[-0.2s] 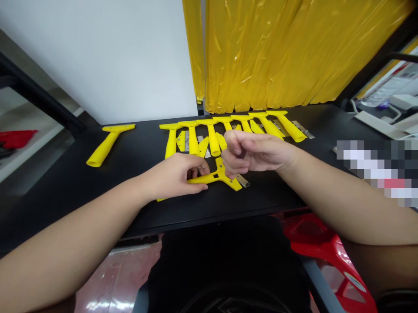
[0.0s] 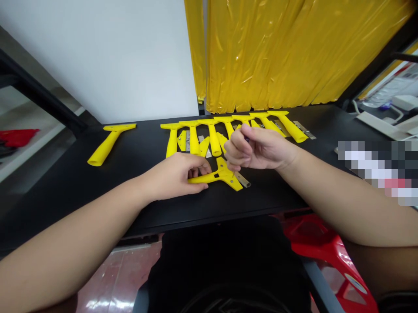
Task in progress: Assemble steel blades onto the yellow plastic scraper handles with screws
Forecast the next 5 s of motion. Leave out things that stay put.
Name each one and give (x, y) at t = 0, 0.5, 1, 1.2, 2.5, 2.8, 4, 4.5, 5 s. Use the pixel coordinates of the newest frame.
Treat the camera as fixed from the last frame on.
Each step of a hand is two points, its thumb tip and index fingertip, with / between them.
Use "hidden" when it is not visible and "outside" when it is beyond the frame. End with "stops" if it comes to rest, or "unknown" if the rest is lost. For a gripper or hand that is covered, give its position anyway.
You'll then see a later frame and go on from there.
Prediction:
yellow plastic scraper handle: (201, 179) (200, 177) (194, 172) (194, 171) (198, 183) (202, 176) (224, 145) (225, 145) (227, 149)
small dark screwdriver: (244, 147) (248, 133) (241, 136) (239, 143) (240, 151) (242, 143) hidden hidden hidden
yellow plastic clamp plate: hidden (231, 181) (231, 181) (231, 181) (231, 181) (231, 181) (238, 187) (234, 190) (231, 193)
left hand: (207, 186)/(208, 177) (209, 184)/(209, 174) (204, 167)/(207, 160) (205, 165)/(208, 159) (212, 173)/(218, 168) (211, 160)/(216, 155) (240, 193)/(244, 172) (237, 197)/(242, 179) (242, 199)/(244, 174)
right hand: (242, 112)/(249, 147) (260, 116)/(249, 136) (231, 150)/(230, 142) (229, 162)/(228, 144) (228, 165)/(226, 158) (225, 152)/(227, 140) (250, 110)/(257, 106) stops

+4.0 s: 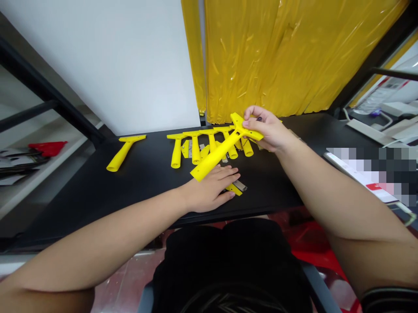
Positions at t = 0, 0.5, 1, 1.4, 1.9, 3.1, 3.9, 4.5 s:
yellow plastic clamp plate: (233, 189) (230, 191) (227, 194) (204, 203) (153, 188) (153, 164) (159, 155) (162, 149)
steel scraper blade: (239, 185) (233, 185) (232, 187) (192, 176) (164, 183) (162, 158) (164, 157) (167, 152)
left hand: (235, 194)/(240, 176) (233, 198)/(238, 182) (237, 200)/(240, 177) (210, 211)/(225, 187) (160, 194)/(174, 181) (161, 193)/(140, 171) (171, 156)/(160, 145) (170, 151)/(169, 140)
right hand: (240, 124)/(247, 120) (239, 126)/(246, 122) (239, 126)/(246, 122) (239, 126)/(245, 123) (237, 130)/(243, 126) stops

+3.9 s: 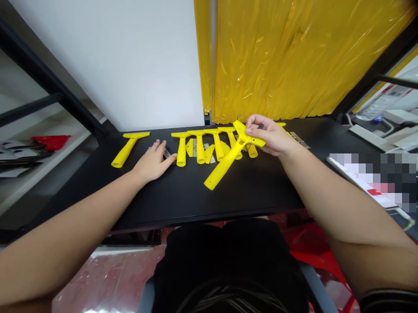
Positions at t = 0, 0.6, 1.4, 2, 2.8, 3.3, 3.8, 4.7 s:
yellow plastic scraper handle: (229, 159) (229, 159) (230, 159) (230, 158) (224, 159) (210, 136) (143, 151) (160, 151)
yellow plastic clamp plate: (163, 152) (166, 147) (164, 150) (169, 147) hidden hidden (171, 149) (171, 149)
steel scraper blade: (168, 155) (171, 150) (170, 151) (174, 146) hidden hidden (176, 149) (176, 149)
left hand: (175, 155)/(164, 142) (174, 149)/(173, 138) (157, 158)/(157, 155) (175, 152)/(167, 152) (183, 149)/(184, 153) (201, 146)/(206, 133) (152, 146)/(145, 135) (164, 142)/(163, 140)
right hand: (245, 131)/(249, 128) (244, 132)/(249, 129) (246, 130)/(251, 127) (245, 130)/(251, 128) (242, 131)/(247, 129) (247, 123)/(244, 124) (243, 129)/(248, 124) (243, 129)/(250, 125)

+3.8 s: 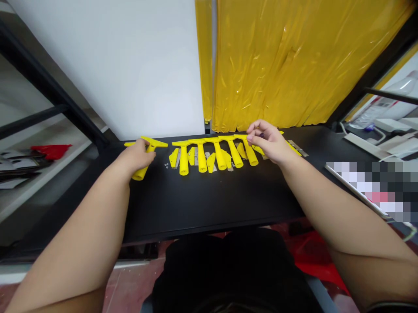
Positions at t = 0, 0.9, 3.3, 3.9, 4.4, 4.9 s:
yellow plastic scraper handle: (144, 159) (162, 159) (165, 158) stops
yellow plastic scraper with blade: (129, 144) (129, 144) (211, 184) (215, 185) (216, 188) (216, 189)
small dark screwdriver: (261, 136) hidden (284, 158) (235, 157) (231, 163) (229, 163)
left hand: (154, 154)/(147, 144) (166, 150)/(165, 148) (197, 192)/(218, 185) (211, 197)/(224, 189) stops
right hand: (245, 138)/(249, 134) (245, 138)/(251, 135) (262, 131)/(262, 140) (235, 138)/(241, 147) (226, 153)/(235, 152) (230, 150)/(226, 154)

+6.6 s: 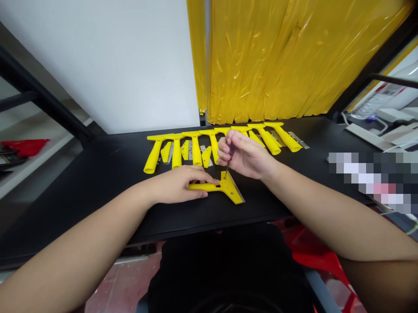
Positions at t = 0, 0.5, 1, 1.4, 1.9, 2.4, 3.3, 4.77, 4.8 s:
small dark screwdriver: (231, 155) (230, 155) (232, 155) (231, 155) (248, 156) (240, 167) (241, 176) (236, 175) (237, 176)
right hand: (229, 134)/(233, 145) (228, 133)/(231, 146) (228, 128)/(231, 147) (227, 128)/(231, 149) (248, 130)/(249, 152) (242, 144)/(241, 159) (245, 173)/(244, 169) (242, 160)/(240, 172) (242, 159)/(241, 175)

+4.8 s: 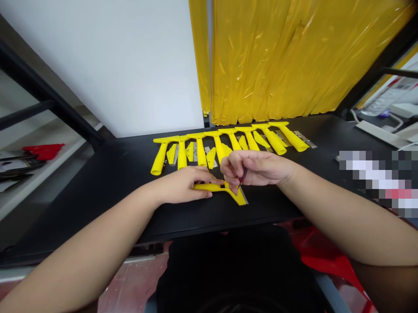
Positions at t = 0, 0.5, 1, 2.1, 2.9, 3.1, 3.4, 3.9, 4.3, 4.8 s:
right hand: (247, 160)/(246, 175) (245, 157)/(244, 173) (243, 155)/(246, 181) (245, 159)/(240, 171) (245, 156)/(237, 169) (242, 155)/(246, 177) (242, 156)/(241, 169) (241, 159)/(241, 175) (245, 157)/(247, 176) (244, 159)/(245, 175)

